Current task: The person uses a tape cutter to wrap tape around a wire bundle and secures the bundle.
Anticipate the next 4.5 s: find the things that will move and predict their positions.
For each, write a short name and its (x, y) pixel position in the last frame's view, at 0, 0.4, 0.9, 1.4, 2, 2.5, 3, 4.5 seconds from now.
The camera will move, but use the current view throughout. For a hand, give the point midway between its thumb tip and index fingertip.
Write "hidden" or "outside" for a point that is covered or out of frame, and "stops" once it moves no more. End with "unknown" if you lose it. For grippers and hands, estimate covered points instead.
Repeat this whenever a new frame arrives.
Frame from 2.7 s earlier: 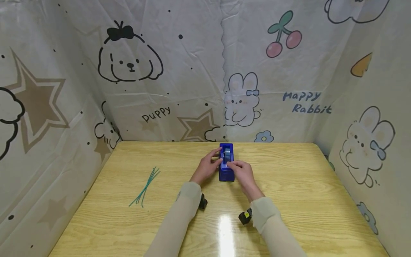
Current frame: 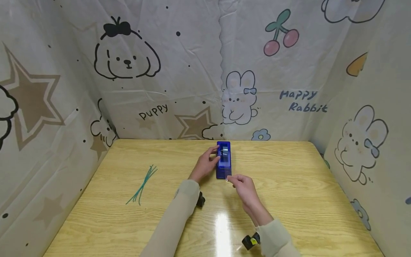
clear tape strip: (225, 168) (226, 170) (226, 173) (227, 175) (228, 178) (228, 180) stops
left hand: (219, 150) (219, 150) (219, 150) (219, 150) (219, 150) (219, 150) (219, 150) (210, 155)
right hand: (227, 179) (226, 183) (227, 187) (228, 194) (229, 202) (230, 209) (228, 210) (226, 211)

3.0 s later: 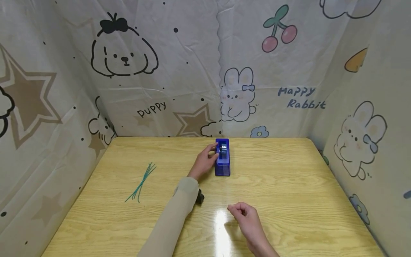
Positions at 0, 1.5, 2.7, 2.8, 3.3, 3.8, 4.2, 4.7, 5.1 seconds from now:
green wire bundle: (141, 183) (141, 183) (141, 183) (144, 183) (166, 182) (168, 186) (171, 186) (173, 187) (176, 187)
left hand: (218, 147) (208, 153) (143, 185) (147, 185) (163, 184) (163, 189) stops

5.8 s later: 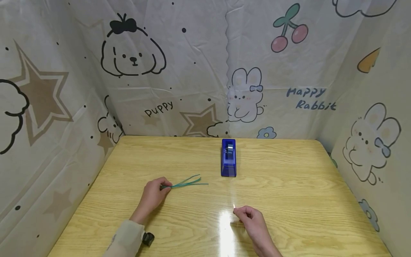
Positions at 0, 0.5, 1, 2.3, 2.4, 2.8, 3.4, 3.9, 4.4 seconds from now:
green wire bundle: (182, 185) (182, 186) (183, 188) (207, 190) (209, 191) (218, 193) (229, 197) (234, 201) (236, 202)
left hand: (172, 185) (173, 187) (176, 187) (197, 188) (199, 189) (206, 190) (216, 193) (220, 197) (221, 199)

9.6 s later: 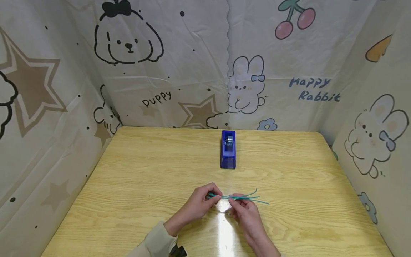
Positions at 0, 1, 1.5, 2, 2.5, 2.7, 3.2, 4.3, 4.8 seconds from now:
right hand: (228, 195) (227, 195) (242, 191) (246, 194) stops

